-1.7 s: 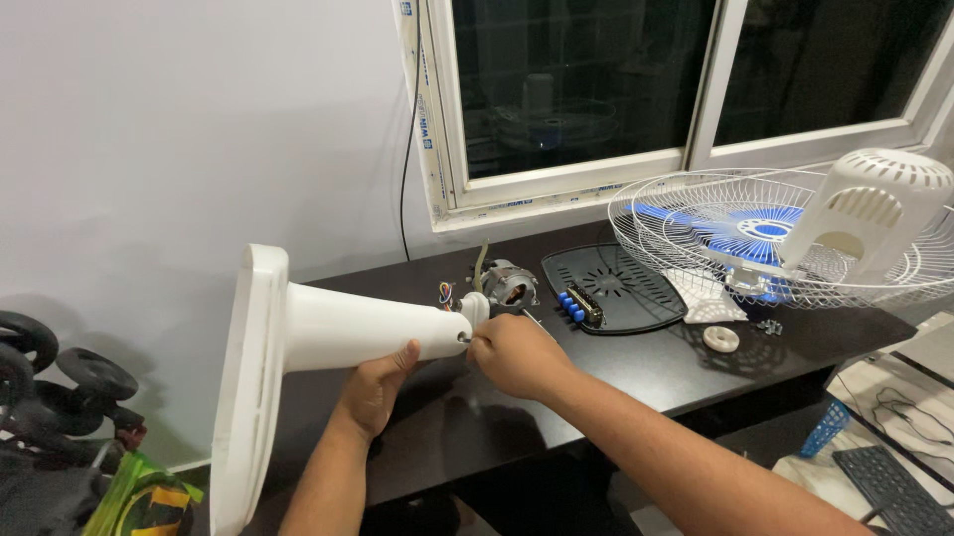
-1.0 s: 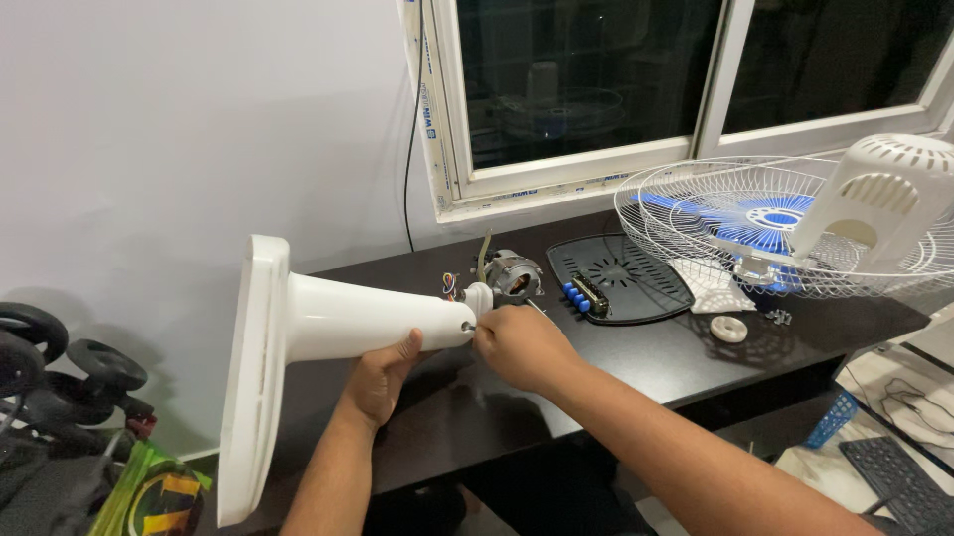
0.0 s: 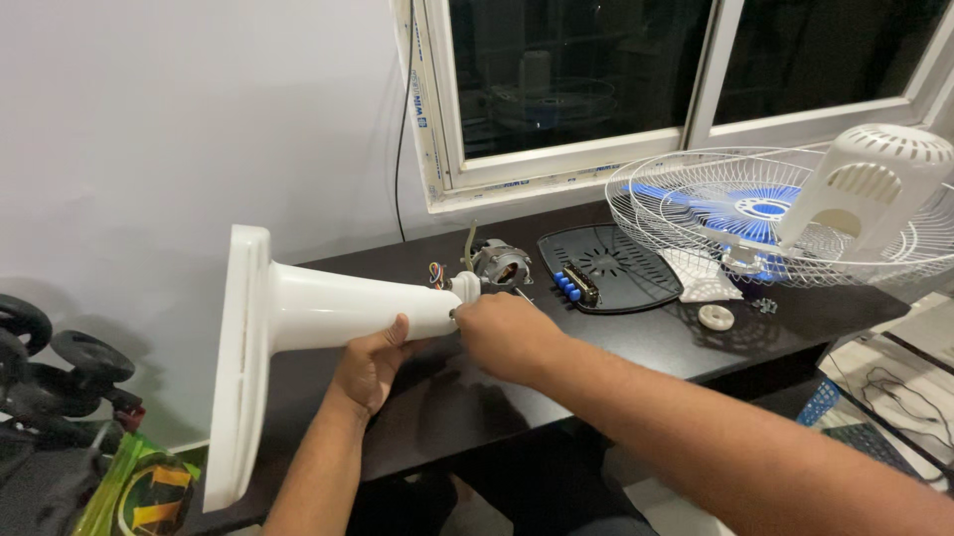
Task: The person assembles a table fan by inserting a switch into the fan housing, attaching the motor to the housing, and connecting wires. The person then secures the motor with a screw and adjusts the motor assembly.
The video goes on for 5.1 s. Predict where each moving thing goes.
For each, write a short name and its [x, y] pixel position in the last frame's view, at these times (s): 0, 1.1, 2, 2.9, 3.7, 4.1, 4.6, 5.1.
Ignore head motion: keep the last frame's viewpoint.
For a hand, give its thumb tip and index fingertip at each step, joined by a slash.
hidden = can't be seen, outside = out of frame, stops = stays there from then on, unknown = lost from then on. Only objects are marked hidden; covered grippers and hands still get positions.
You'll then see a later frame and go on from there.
white plastic wing knob: hidden hidden [429, 313] [436, 318] [450, 313] stops
small blue screwdriver: hidden [518, 296] [534, 334] stops
left hand: [402, 313]/[422, 304] [396, 300]/[395, 296] [389, 295]/[399, 292] [396, 309]/[393, 274] [416, 311]/[402, 285] stops
right hand: [473, 330]/[475, 332] [516, 310]/[522, 285] [504, 321]/[529, 316] [447, 309]/[442, 330] [437, 316]/[451, 320] [467, 285]/[418, 320] [441, 299]/[439, 319] [452, 317]/[466, 314]

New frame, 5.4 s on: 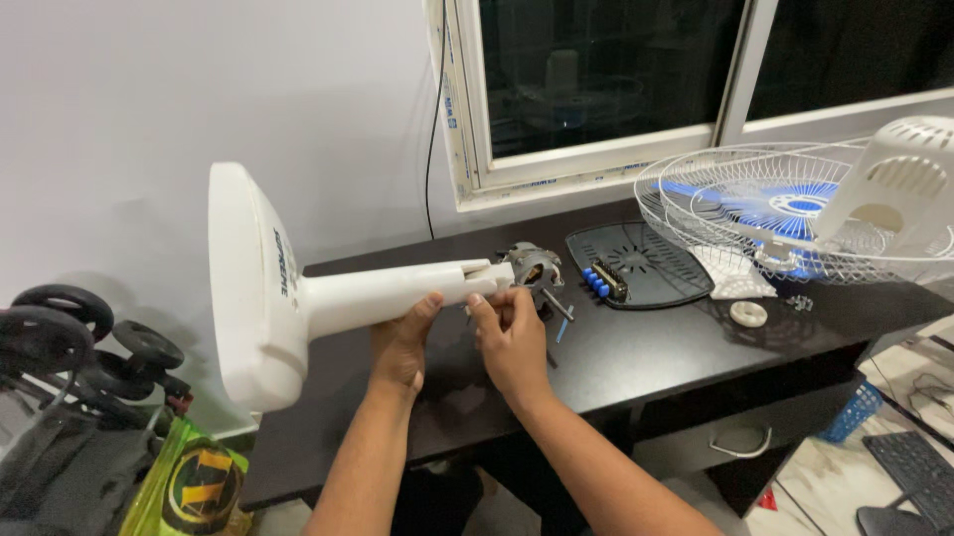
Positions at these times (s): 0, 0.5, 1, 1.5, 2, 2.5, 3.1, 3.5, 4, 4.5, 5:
white fan stand with base: [324, 304] [327, 305] [329, 302] [328, 305] [312, 312] [295, 319] [276, 326] [275, 321] [276, 305] [277, 313] [281, 302]
metal fan motor with wires: [531, 271] [531, 271] [531, 271] [531, 271] [520, 270] [504, 265] [487, 282] [489, 274] [510, 264] stops
white plastic wing knob: [471, 308] [475, 310] [479, 312] [481, 313] [461, 303] [439, 300] [412, 319] [413, 310] [418, 304] [426, 306] [427, 306]
left hand: [436, 299]/[419, 278] [439, 299]/[420, 283] [444, 301]/[430, 283] [443, 304]/[427, 284] [417, 292]/[400, 276] [389, 291]/[386, 278] [351, 296]/[362, 284] [363, 287]/[358, 284] [376, 285]/[367, 279] [391, 289]/[373, 280] [398, 288]/[379, 279]
right hand: [473, 300]/[488, 308] [458, 331]/[480, 344] [504, 291]/[482, 323] [504, 291]/[488, 327] [532, 293]/[533, 308] [529, 282]/[531, 259] [496, 247]/[489, 259] [470, 227]/[476, 240] [444, 301]/[438, 325] [443, 300]/[418, 337] [443, 301]/[429, 335]

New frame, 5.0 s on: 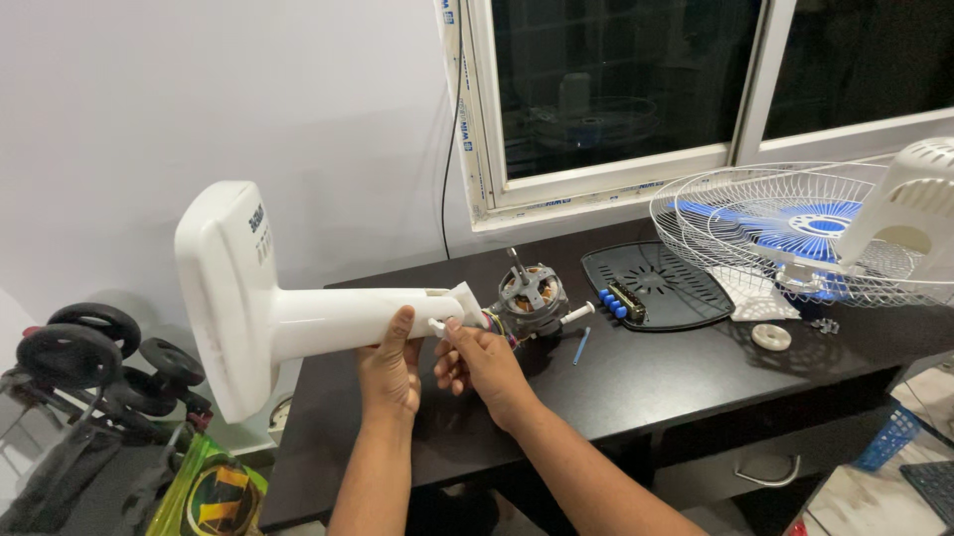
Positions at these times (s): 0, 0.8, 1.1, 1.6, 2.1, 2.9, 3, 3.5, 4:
left hand: [410, 309]/[391, 300] [420, 310]/[405, 301] [426, 312]/[410, 300] [425, 315]/[404, 298] stops
right hand: [454, 322]/[440, 356] [449, 325]/[451, 343] [444, 326]/[463, 332] [464, 320]/[469, 319] [448, 340]/[446, 318] [465, 321]/[468, 322] [470, 316]/[468, 333] [461, 327]/[466, 310] [448, 338]/[451, 321]

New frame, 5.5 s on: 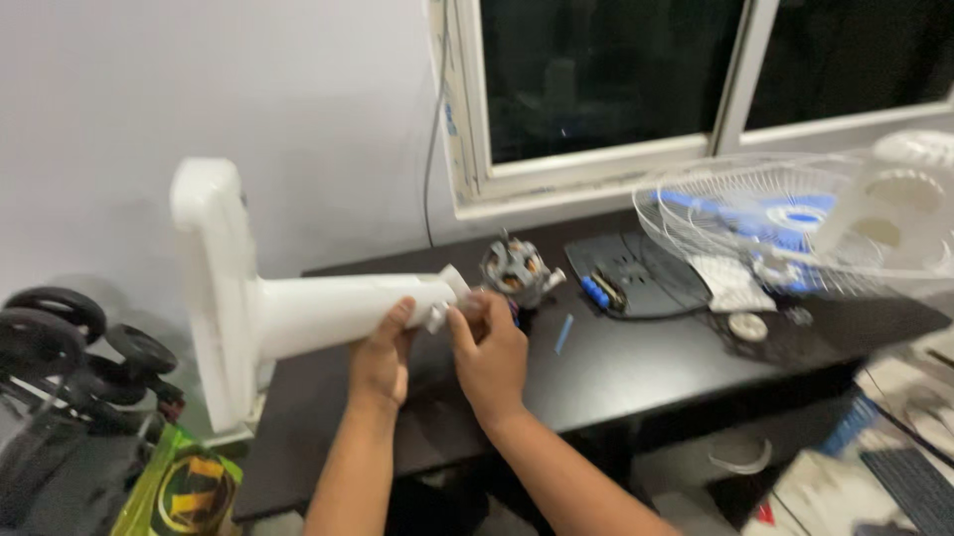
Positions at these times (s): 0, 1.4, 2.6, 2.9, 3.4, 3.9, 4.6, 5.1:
white fan stand with base: [279, 316] [274, 321] [275, 322] [274, 323] [275, 324] [266, 328] [270, 334] [263, 326]
white plastic wing knob: [437, 317] [435, 321] [434, 322] [450, 330] [472, 421] [829, 377] [792, 343] [795, 347]
left hand: [408, 303]/[392, 283] [407, 309]/[388, 291] [408, 309]/[389, 292] [406, 309]/[386, 291] [400, 307]/[381, 292] [386, 306]/[371, 294] [384, 305]/[371, 301] [369, 302]/[360, 301]
right hand: [452, 309]/[463, 297] [456, 313]/[456, 309] [425, 336]/[433, 311] [434, 330]/[439, 322] [467, 431]/[461, 408] [822, 381]/[833, 380] [804, 340]/[808, 327] [600, 299]/[599, 266]

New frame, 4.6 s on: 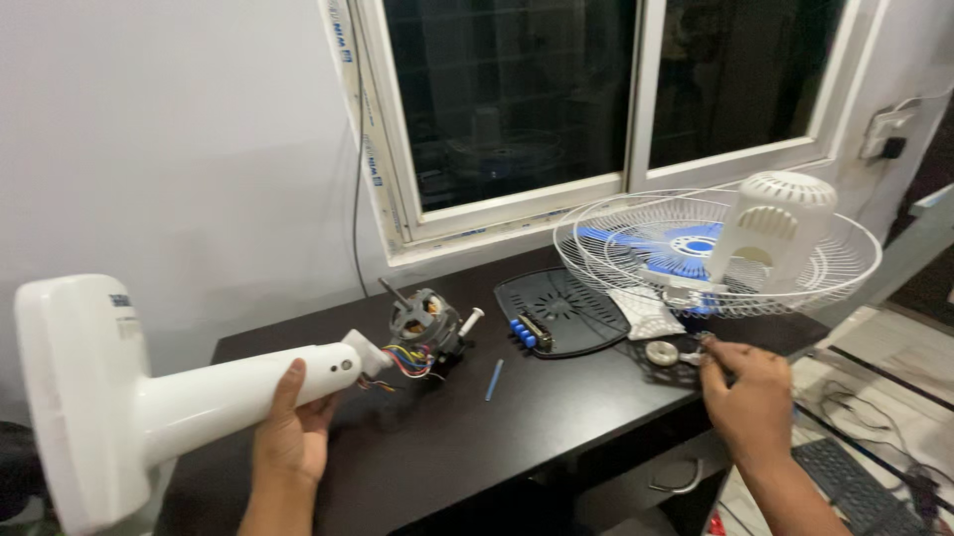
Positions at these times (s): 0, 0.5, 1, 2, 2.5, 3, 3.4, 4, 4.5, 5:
white fan stand with base: [167, 417] [159, 409] [198, 370] [265, 337] [271, 324] [249, 340] stops
metal fan motor with wires: [426, 325] [426, 325] [440, 363] [455, 377] [444, 384] [440, 381] stops
left hand: [302, 368]/[292, 362] [284, 367]/[278, 364] [286, 363]/[305, 356] [332, 366]/[348, 363] [357, 375]/[346, 374] [431, 414]/[402, 354] [418, 412]/[397, 363] [411, 409]/[392, 366] stops
right hand: [703, 356]/[706, 342] [518, 338]/[513, 306] [451, 406]/[460, 327] [478, 371]/[483, 361] [461, 397]/[458, 371] [701, 346]/[702, 347] [754, 339]/[757, 328] [734, 351]/[735, 340] [740, 356]/[734, 348] [723, 354]/[720, 347]

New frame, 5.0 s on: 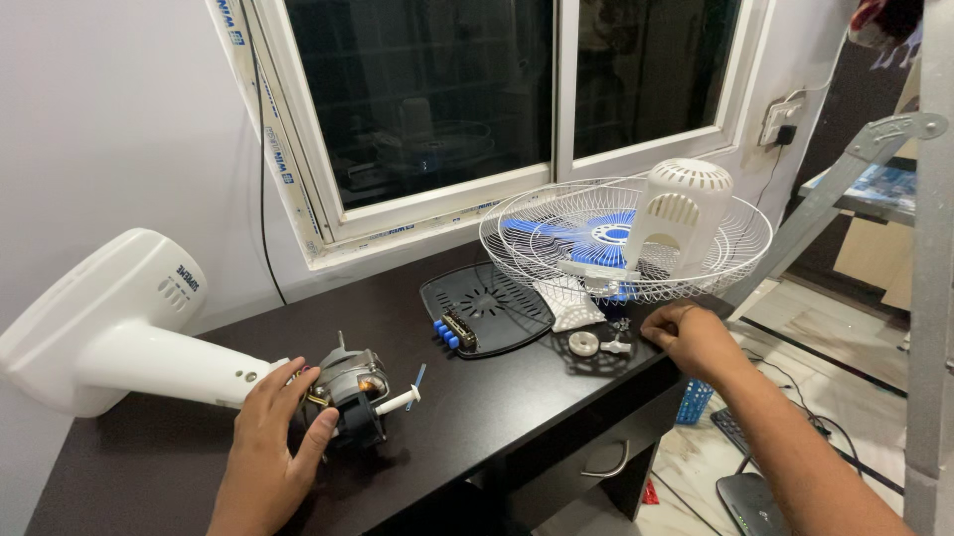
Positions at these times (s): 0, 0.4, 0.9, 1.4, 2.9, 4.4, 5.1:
white fan stand with base: [139, 356] [139, 356] [139, 356] [139, 356] [139, 356] [282, 288] [286, 288]
small blue screwdriver: [419, 380] [419, 380] [419, 380] [419, 380] [419, 380] [477, 430] hidden
left hand: [330, 412]/[312, 373] [328, 414]/[312, 371] [328, 414]/[312, 375] [330, 414]/[316, 379] [377, 441]/[336, 372] [331, 435]/[314, 381] [333, 435]/[302, 392]
right hand: [649, 335]/[647, 329] [650, 335]/[651, 329] [669, 368]/[661, 343] [674, 376]/[643, 332] [449, 436]/[448, 390] [498, 454]/[481, 435] [465, 419]/[469, 407]

